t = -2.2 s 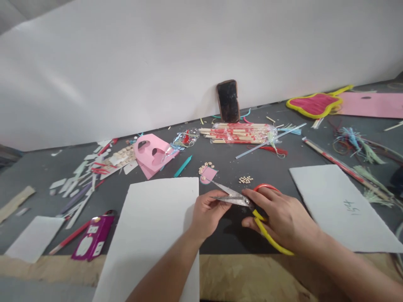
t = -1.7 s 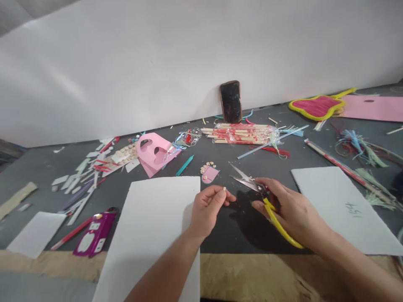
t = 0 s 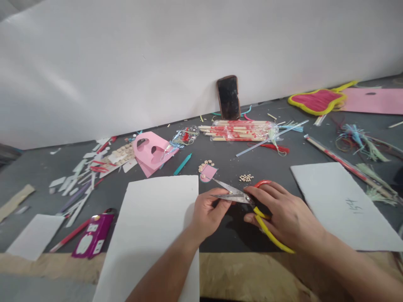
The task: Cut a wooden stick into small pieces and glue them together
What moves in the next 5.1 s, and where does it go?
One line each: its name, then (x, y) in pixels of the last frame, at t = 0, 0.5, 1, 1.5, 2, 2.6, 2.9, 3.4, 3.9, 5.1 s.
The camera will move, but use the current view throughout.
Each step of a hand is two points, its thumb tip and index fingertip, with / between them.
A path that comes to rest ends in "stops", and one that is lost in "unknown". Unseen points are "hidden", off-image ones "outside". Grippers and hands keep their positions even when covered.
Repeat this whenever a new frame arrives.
scissors with red and yellow handles: (251, 201) (252, 201) (253, 206) (251, 203) (251, 207) (253, 205) (271, 190) (269, 190) (256, 196) (252, 202)
left hand: (230, 196)/(236, 202) (231, 197)/(236, 203) (233, 198)/(238, 207) (232, 195)/(235, 209) (231, 202)/(235, 212) (230, 199)/(236, 205) (225, 190)/(227, 186) (227, 191)/(226, 183) (230, 195)/(236, 197) (233, 196)/(234, 201)
right hand: (246, 214)/(245, 190) (247, 214)/(245, 192) (248, 215)/(249, 201) (246, 218)/(246, 196) (244, 233)/(241, 196) (248, 214)/(246, 195) (261, 198)/(258, 181) (260, 197)/(255, 182) (250, 204)/(249, 184) (247, 211)/(244, 189)

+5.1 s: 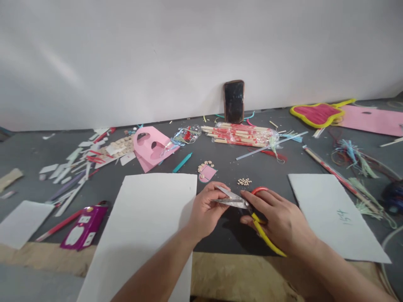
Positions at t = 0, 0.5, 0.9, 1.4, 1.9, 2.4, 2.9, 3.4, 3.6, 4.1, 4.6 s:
right hand: (245, 215)/(242, 193) (242, 216)/(242, 196) (236, 228)/(241, 196) (239, 224)/(240, 200) (243, 219)/(243, 202) (238, 225)/(241, 199) (241, 218)/(243, 201) (238, 228)/(241, 201) (243, 221)/(243, 204) (237, 224)/(242, 201) (244, 219)/(244, 205)

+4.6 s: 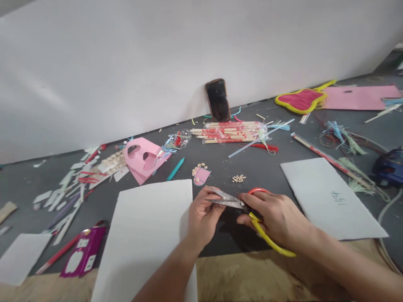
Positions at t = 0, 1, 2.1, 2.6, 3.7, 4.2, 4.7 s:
scissors with red and yellow handles: (246, 207) (246, 207) (243, 205) (262, 191) (271, 188) (276, 180) (257, 204)
short wooden stick piece: hidden hidden hidden hidden hidden (269, 161) (238, 184)
left hand: (226, 200)/(227, 204) (225, 200)/(228, 204) (223, 197)/(225, 202) (210, 191)/(212, 185) (163, 245)/(159, 223) (187, 233)/(184, 211) (251, 216)/(231, 177)
right hand: (239, 217)/(240, 202) (238, 218)/(240, 201) (234, 225)/(236, 197) (249, 198)/(246, 184) (260, 194)/(255, 181) (269, 189)/(256, 177) (248, 215)/(246, 199)

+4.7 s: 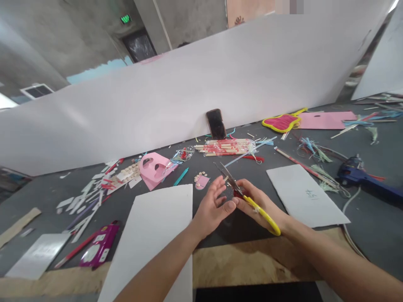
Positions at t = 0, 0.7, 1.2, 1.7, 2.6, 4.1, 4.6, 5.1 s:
scissors with red and yellow handles: (240, 193) (241, 189) (240, 204) (230, 202) (229, 199) (237, 197) stops
short wooden stick piece: (226, 179) (233, 170) (225, 190) (218, 194) hidden hidden hidden hidden
left hand: (233, 199)/(222, 177) (248, 222)/(227, 181) (230, 205)/(222, 190) (215, 192)/(216, 193) (211, 186)/(212, 187) (219, 190)/(219, 194) stops
right hand: (232, 199)/(233, 192) (227, 208)/(228, 208) (231, 207)/(247, 238) (223, 206)/(236, 227) (220, 207)/(238, 220) (234, 203)/(243, 199) stops

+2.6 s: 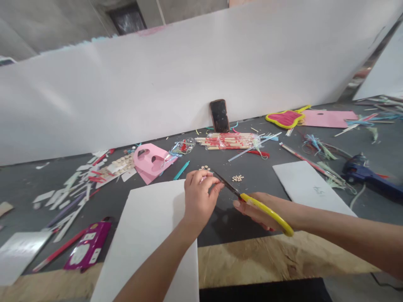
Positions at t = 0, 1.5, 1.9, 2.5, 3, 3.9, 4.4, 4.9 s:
left hand: (220, 181)/(220, 183) (229, 186)/(229, 190) (229, 188)/(229, 188) (230, 187)/(230, 190) (228, 187)/(228, 188) (229, 189)/(228, 190) (229, 192)/(230, 195) (227, 189)/(228, 190)
right hand: (231, 204)/(250, 217) (244, 200)/(252, 195) (241, 203)/(251, 194) (243, 200)/(253, 197) (241, 204)/(251, 194) stops

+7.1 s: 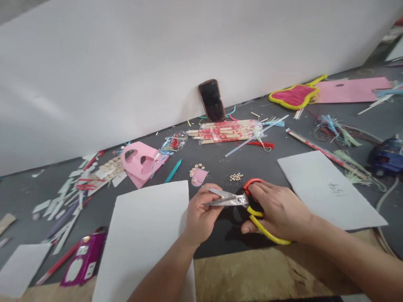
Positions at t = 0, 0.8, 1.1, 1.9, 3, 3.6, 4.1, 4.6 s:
right hand: (239, 225)/(251, 201) (240, 218)/(253, 202) (239, 221)/(252, 200) (239, 221)/(252, 200) (239, 229)/(251, 199) (240, 217)/(251, 200) stops

